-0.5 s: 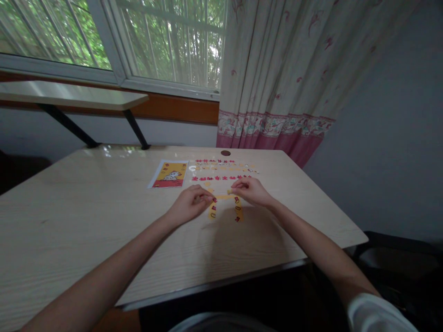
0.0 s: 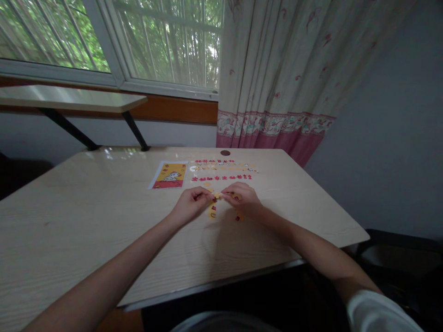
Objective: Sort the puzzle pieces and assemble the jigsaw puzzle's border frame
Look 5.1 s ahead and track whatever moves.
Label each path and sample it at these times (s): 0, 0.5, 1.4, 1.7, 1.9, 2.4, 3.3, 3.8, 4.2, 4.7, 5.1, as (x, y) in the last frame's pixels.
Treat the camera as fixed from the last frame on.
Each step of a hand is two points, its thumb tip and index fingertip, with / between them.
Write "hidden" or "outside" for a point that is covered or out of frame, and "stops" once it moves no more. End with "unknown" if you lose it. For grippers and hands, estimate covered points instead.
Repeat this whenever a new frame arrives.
U-shaped yellow puzzle border section: (225, 197) (225, 197) (225, 197) (225, 197) (225, 197) (225, 197) (225, 195) (225, 195) (225, 194) (226, 191) (226, 187)
yellow puzzle piece: (218, 196) (220, 195) (212, 221) (212, 220) (212, 221) (211, 221) (213, 219) (213, 218) (213, 218) (214, 213) (215, 208)
left hand: (214, 197)/(213, 200) (210, 194)/(211, 196) (209, 212)/(212, 202) (210, 214)/(212, 202) (210, 214)/(212, 202) (210, 214)/(212, 202) (212, 217)/(213, 199) (209, 199)/(210, 191) (205, 200)/(205, 193) (215, 209)/(216, 195) (216, 204)/(216, 191)
right hand: (222, 197)/(221, 195) (225, 196)/(224, 195) (219, 222)/(220, 222) (220, 221)/(219, 220) (220, 221)/(215, 220) (217, 224)/(217, 224) (242, 210)/(234, 198) (242, 210)/(234, 197) (242, 209)/(234, 197) (242, 208)/(234, 194) (242, 202)/(234, 190)

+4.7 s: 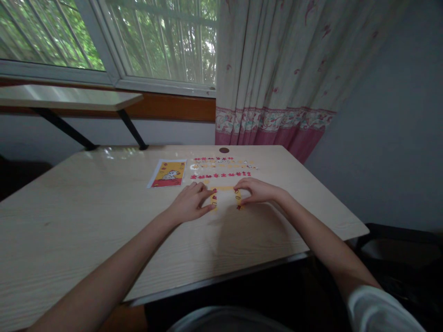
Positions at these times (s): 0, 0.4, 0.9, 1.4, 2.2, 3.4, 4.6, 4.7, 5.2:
yellow puzzle piece: hidden hidden hidden (205, 186) (206, 184) (226, 183) (241, 207) stops
left hand: (214, 206)/(215, 193) (216, 202)/(216, 189) (215, 200)/(215, 187) (206, 190)/(206, 182) (206, 184)/(205, 183) (215, 189)/(216, 188) (212, 201)/(212, 192) stops
right hand: (241, 205)/(233, 191) (241, 199)/(234, 187) (240, 199)/(233, 187) (240, 196)/(233, 187) (239, 192)/(235, 187) (230, 187)/(229, 182) (245, 210)/(242, 204) (244, 210)/(241, 204) (245, 209)/(241, 207)

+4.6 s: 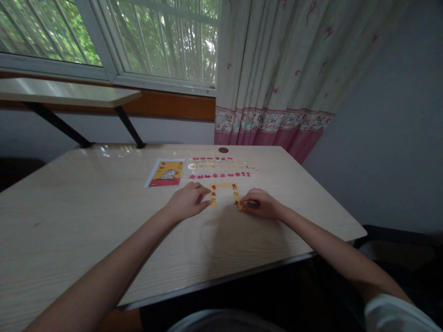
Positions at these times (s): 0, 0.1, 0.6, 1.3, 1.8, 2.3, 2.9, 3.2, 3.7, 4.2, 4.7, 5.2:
yellow puzzle piece: hidden hidden hidden hidden hidden hidden hidden (205, 188) (198, 189) (197, 191) (216, 192) (218, 205)
left hand: (210, 201)/(210, 193) (210, 201)/(210, 193) (210, 201)/(210, 193) (210, 201)/(210, 192) (211, 201)/(210, 192) (211, 201)/(210, 193) (211, 202)/(212, 192) (205, 193)/(206, 187) (199, 189)/(199, 187) (198, 192)/(198, 191) (216, 198)/(218, 184) (217, 203)/(219, 185)
right hand: (244, 211)/(241, 205) (243, 211)/(240, 205) (244, 210)/(240, 208) (246, 212)/(241, 210) (244, 204)/(241, 199) (242, 208)/(240, 202) (239, 204)/(235, 187) (239, 203)/(235, 187) (242, 198)/(239, 188) (236, 183)/(233, 182) (225, 198)/(221, 189) (221, 207)/(218, 199)

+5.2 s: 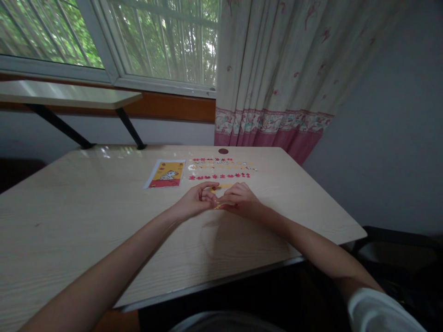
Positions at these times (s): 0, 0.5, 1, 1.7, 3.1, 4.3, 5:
yellow puzzle piece: (218, 206) (219, 192) (214, 210) (213, 212) (207, 211) stops
left hand: (217, 203)/(219, 186) (208, 198)/(211, 189) (210, 204)/(212, 192) (209, 203)/(212, 192) (208, 206)/(211, 191) (208, 199)/(208, 186) (208, 204)/(210, 188)
right hand: (221, 207)/(218, 200) (223, 198)/(224, 192) (217, 214)/(217, 207) (215, 214)/(216, 213) (232, 204)/(227, 187) (233, 195)/(229, 185) (233, 204)/(229, 185)

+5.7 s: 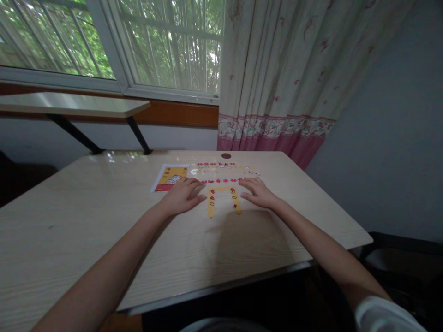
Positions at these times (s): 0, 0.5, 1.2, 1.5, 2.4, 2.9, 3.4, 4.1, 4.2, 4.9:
red puzzle piece: (251, 180) (251, 180) (252, 180) (253, 183) (228, 202) (226, 198) (228, 197) (239, 206) (241, 212) (240, 215)
left hand: (205, 196)/(204, 186) (189, 188)/(189, 185) (193, 190)/(194, 185) (195, 191)/(196, 184) (225, 202)/(226, 202) (222, 198)/(223, 201) (222, 198)/(223, 200) (219, 207)/(224, 208) (222, 210)/(227, 209) (231, 225)/(239, 220)
right hand: (242, 195)/(239, 183) (255, 185)/(254, 178) (252, 183)/(252, 180) (253, 186)/(252, 184) (230, 205)/(226, 190) (231, 202)/(229, 194) (232, 200)/(231, 195) (242, 208)/(243, 203) (244, 214)/(244, 209) (245, 219)/(242, 212)

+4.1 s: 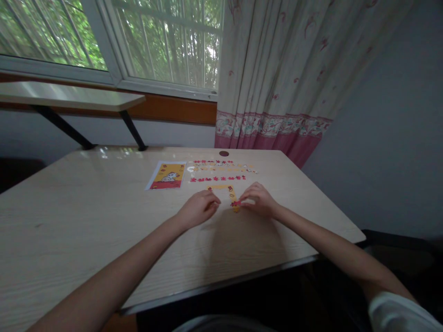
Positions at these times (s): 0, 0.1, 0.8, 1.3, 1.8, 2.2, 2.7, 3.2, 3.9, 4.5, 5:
red puzzle piece: (236, 204) (238, 210) (237, 213) (238, 214) (237, 214) (237, 214) (237, 214) (237, 214) (237, 214) (237, 214) hidden
red puzzle piece: (244, 178) (244, 178) (244, 178) (244, 178) (244, 178) (244, 178) (249, 181) (240, 183) (219, 193) (223, 190) (209, 218)
left hand: (216, 205)/(221, 206) (219, 208)/(224, 207) (228, 223)/(236, 218) (229, 222)/(235, 218) (228, 224)/(234, 217) (211, 203)/(215, 200) (206, 199)/(211, 197) (215, 198)/(218, 198) (216, 194)/(214, 198) (207, 195)/(210, 191) (207, 209)/(210, 192)
right hand: (240, 206)/(240, 201) (241, 213)/(241, 208) (242, 217)/(239, 210) (242, 218)/(240, 214) (242, 199)/(238, 198) (245, 181)/(243, 179) (248, 186)/(247, 182) (233, 187)/(235, 186) (224, 194)/(223, 193) (227, 192)/(227, 192) (215, 218)/(216, 219)

